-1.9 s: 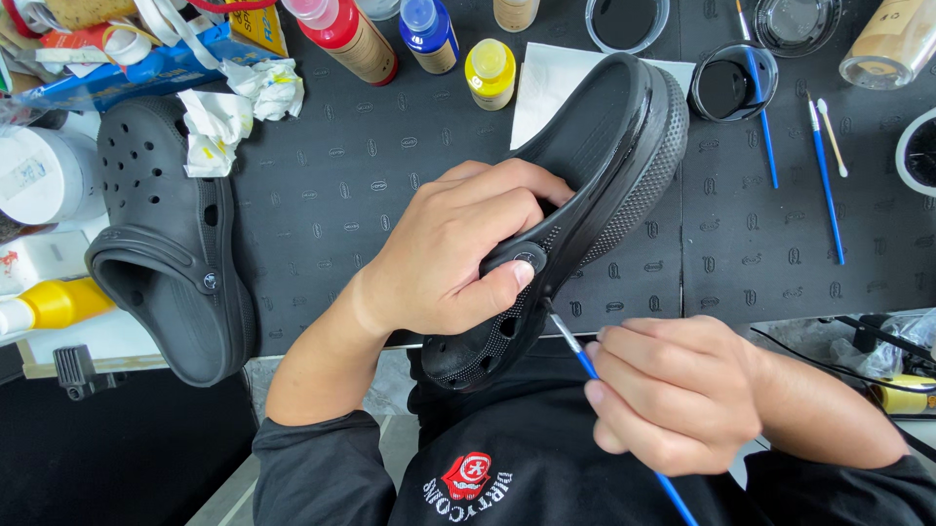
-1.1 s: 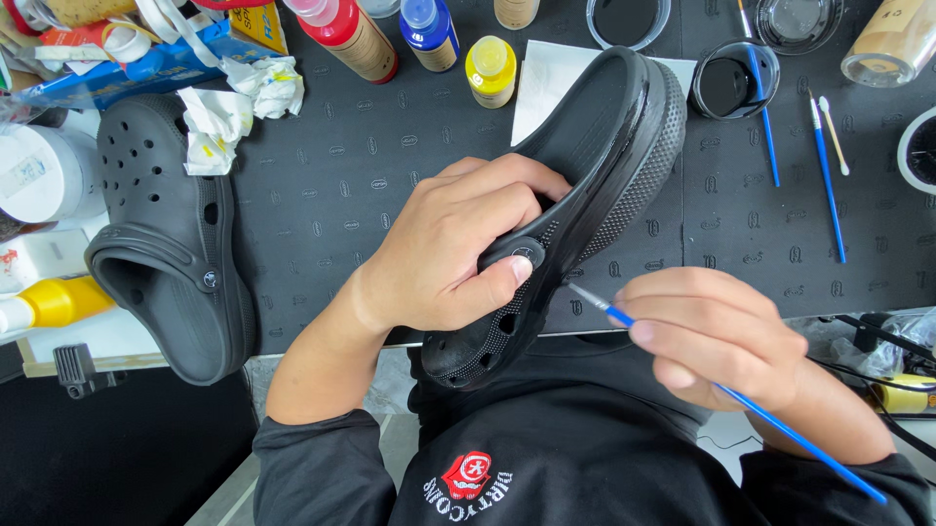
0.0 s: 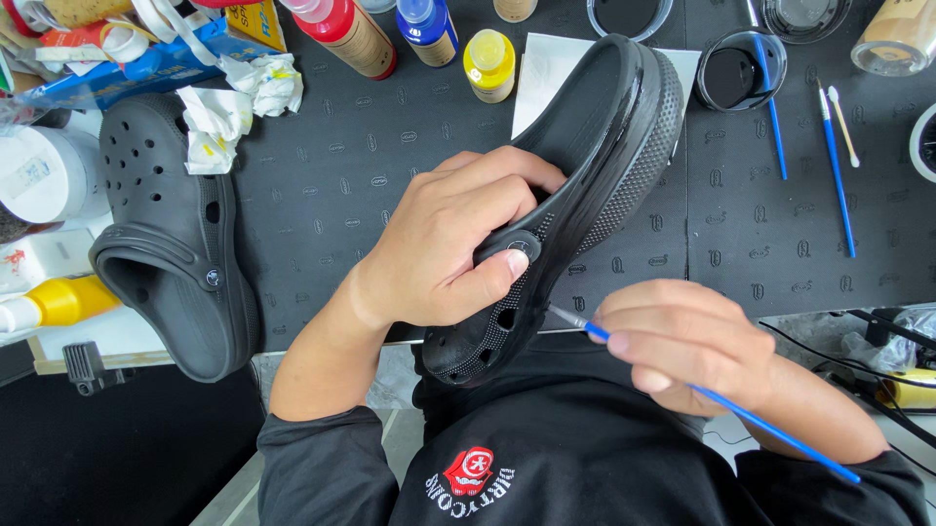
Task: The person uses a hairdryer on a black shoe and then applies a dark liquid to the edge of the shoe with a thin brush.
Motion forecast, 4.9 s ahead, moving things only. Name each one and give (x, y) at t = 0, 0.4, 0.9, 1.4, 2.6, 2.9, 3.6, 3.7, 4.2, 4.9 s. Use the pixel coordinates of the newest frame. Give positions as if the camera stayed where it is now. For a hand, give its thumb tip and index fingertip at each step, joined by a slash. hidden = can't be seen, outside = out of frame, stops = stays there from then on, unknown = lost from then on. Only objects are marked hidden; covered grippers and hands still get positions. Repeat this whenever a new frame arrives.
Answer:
thin blue paintbrush: (699, 390) (653, 426) (674, 430) (696, 383) (691, 369) (701, 322) (686, 351) (711, 334) (709, 369) (739, 326)
right hand: (625, 378)/(620, 331) (608, 431)/(612, 375) (630, 433)/(623, 381) (650, 382)/(639, 335) (617, 357)/(606, 316) (637, 313)/(618, 296) (607, 348)/(598, 317) (624, 329)/(612, 299) (621, 368)/(608, 331) (648, 311)/(655, 267)

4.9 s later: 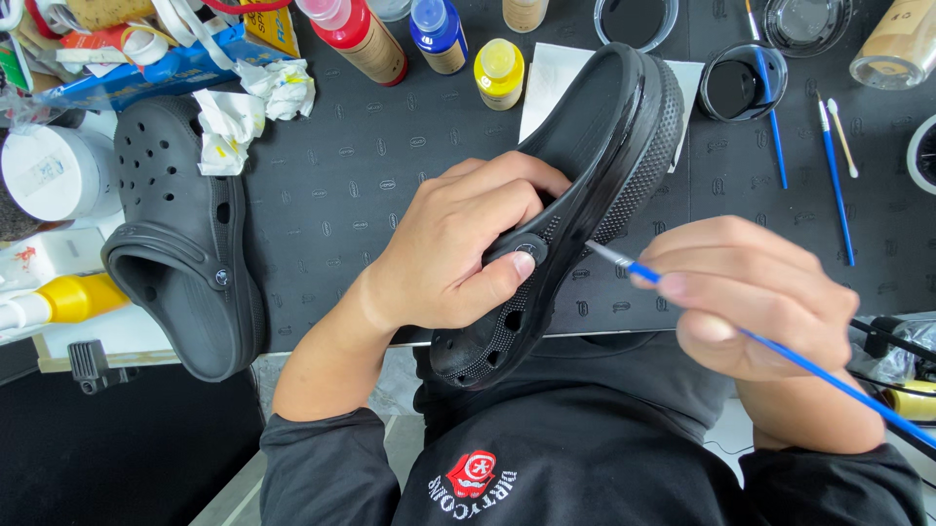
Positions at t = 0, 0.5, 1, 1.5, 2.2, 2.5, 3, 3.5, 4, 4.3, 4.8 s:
black clog shoe: (567, 215) (573, 223) (574, 227) (578, 232) (579, 239) (582, 239) (591, 254) (589, 261) stops
thin blue paintbrush: (753, 338) (793, 338) (799, 363) (805, 294) (816, 310) (859, 335) (903, 300) (896, 322) (905, 310) (920, 369) (902, 378)
left hand: (524, 270)/(512, 237) (526, 280)/(521, 247) (527, 286)/(523, 248) (524, 292)/(526, 255) (529, 300)/(532, 260) (528, 299)/(534, 260) (528, 313)/(531, 279) (527, 320)/(527, 289) (529, 321)/(533, 290) stops
right hand: (663, 321)/(668, 278) (719, 330)/(723, 287) (718, 337)/(719, 299) (749, 283)/(752, 236) (747, 279)/(761, 241) (763, 309)/(787, 273) (865, 290)/(858, 242) outside/(857, 287) (899, 293)/(850, 262) (864, 359)/(851, 326) (806, 352)/(821, 319)

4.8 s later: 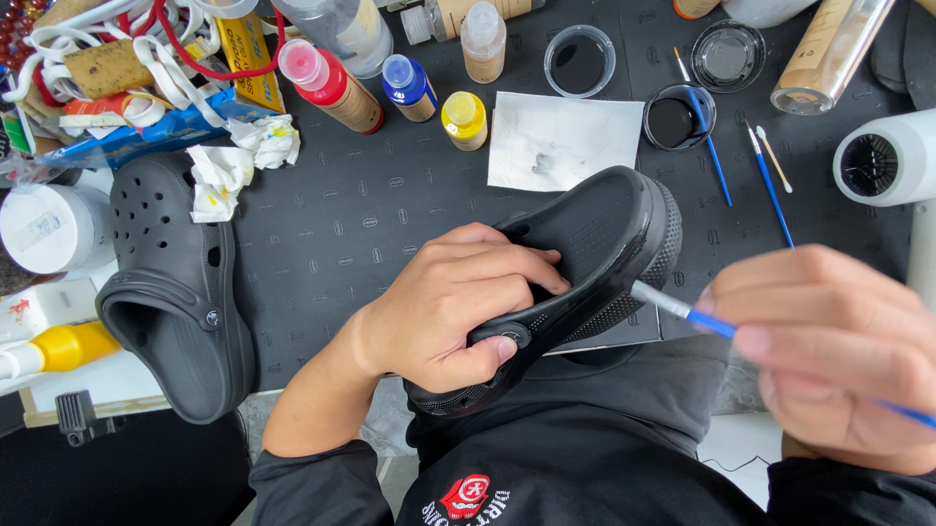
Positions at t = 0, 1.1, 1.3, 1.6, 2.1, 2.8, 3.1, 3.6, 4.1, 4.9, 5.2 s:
thin blue paintbrush: (812, 371) (770, 400) (698, 414) (702, 420) (645, 425) (746, 417) (837, 331) (841, 322) (887, 264) (835, 335) (866, 316)
right hand: (737, 356)/(742, 325) (704, 341)/(724, 341) (649, 376)/(668, 360) (652, 405)/(676, 368) (603, 414)/(630, 376) (685, 368)/(707, 343) (805, 320)/(769, 276) (792, 296)/(760, 272) (857, 253)/(806, 234) (803, 311)/(793, 266) (894, 318)/(822, 261)

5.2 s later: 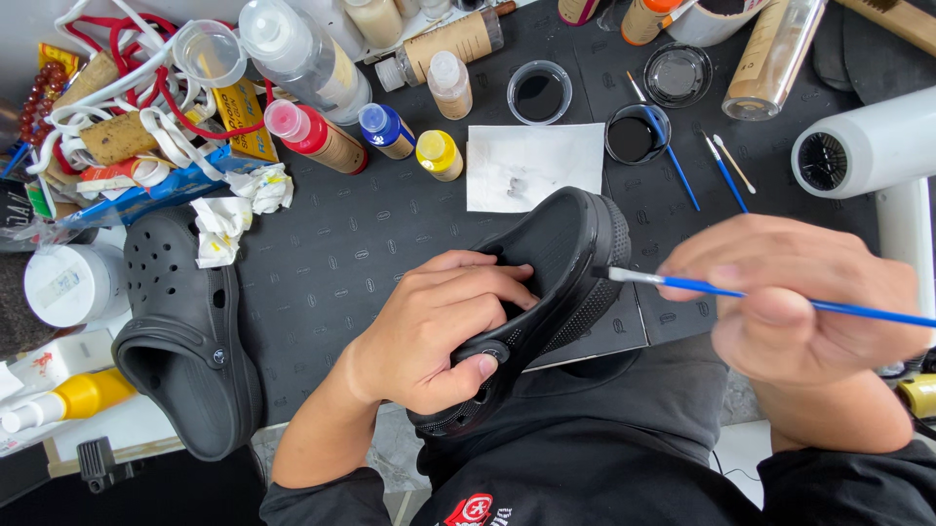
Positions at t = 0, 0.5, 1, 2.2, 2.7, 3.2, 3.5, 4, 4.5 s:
black clog shoe: (528, 307) (528, 316) (519, 316) (495, 267) (547, 306) (560, 308) (562, 308) (561, 308) (555, 301)
thin blue paintbrush: (775, 300) (804, 262) (877, 170) (733, 74) outside outside outside outside outside
left hand: (492, 365)/(483, 335) (480, 365)/(475, 337) (473, 366)/(469, 339) (456, 361)/(452, 331) (480, 376)/(471, 357) (493, 378)/(479, 354) (492, 376)/(478, 359) (490, 375)/(477, 355) (487, 367)/(474, 352)
right hand: (787, 297)/(740, 257) (813, 257)/(746, 239) (900, 170)/(812, 169) (703, 55)/(698, 80) outside outside/(867, 343) outside/(795, 382) outside/(775, 427) outside/(808, 506)

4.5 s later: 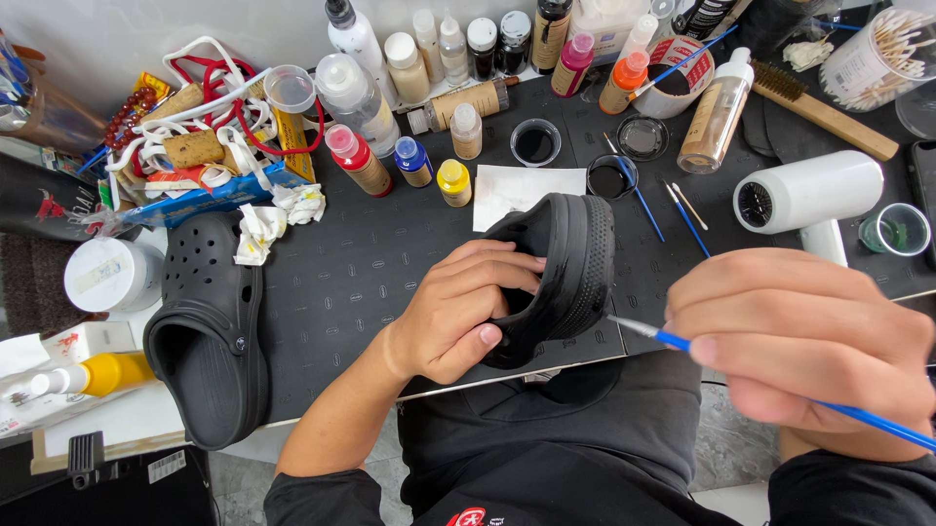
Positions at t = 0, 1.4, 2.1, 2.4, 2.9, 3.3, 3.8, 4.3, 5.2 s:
black clog shoe: (551, 278) (542, 259) (539, 253) (552, 256) (554, 262) (546, 259) (541, 255) (543, 257) (548, 271)
thin blue paintbrush: (782, 384) (774, 389) (690, 408) (776, 370) (820, 315) (768, 126) (653, 156) (677, 141) (790, 244)
left hand: (497, 326)/(483, 325) (502, 311)/(489, 307) (505, 304)/(493, 303) (515, 310)/(498, 306) (520, 316)/(502, 311) (513, 312)/(499, 308) (509, 312)/(497, 309) (507, 311)/(498, 308) (505, 331)/(492, 326)
right hand: (725, 393)/(724, 341) (704, 372)/(714, 333) (640, 388)/(659, 347) (699, 352)/(696, 297) (752, 315)/(735, 263) (752, 107)/(725, 130) (627, 154)/(632, 161) (656, 130)/(648, 138) (798, 246)/(739, 245)

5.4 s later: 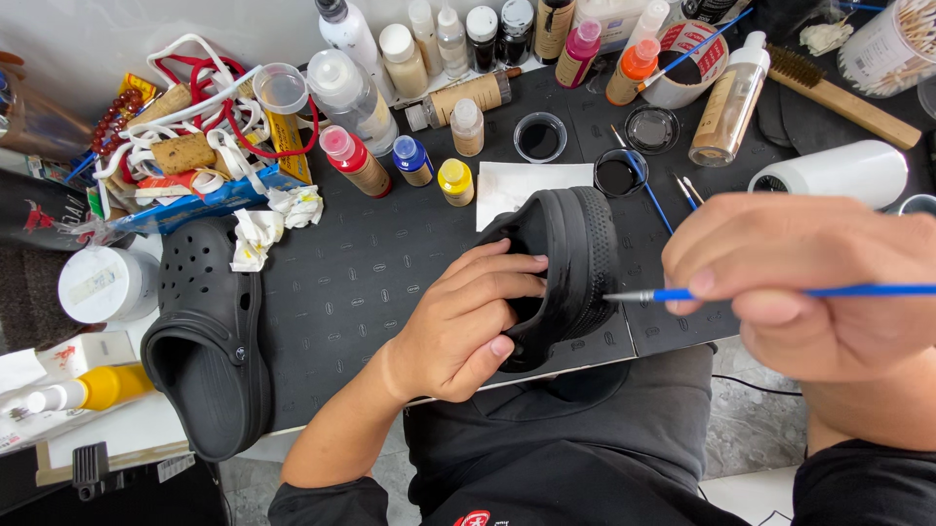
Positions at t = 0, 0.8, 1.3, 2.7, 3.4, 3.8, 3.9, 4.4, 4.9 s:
thin blue paintbrush: (790, 292) (806, 279) (729, 413) (739, 415) (782, 364) (811, 287) (811, 249) (826, 294) (828, 310)
right hand: (770, 283)/(722, 262) (746, 277)/(743, 259) (687, 456)/(713, 381) (681, 368)/(701, 355) (715, 348)/(721, 308) (775, 273)/(737, 250) (779, 252)/(743, 229) (760, 279)/(735, 248) (780, 270)/(738, 257)

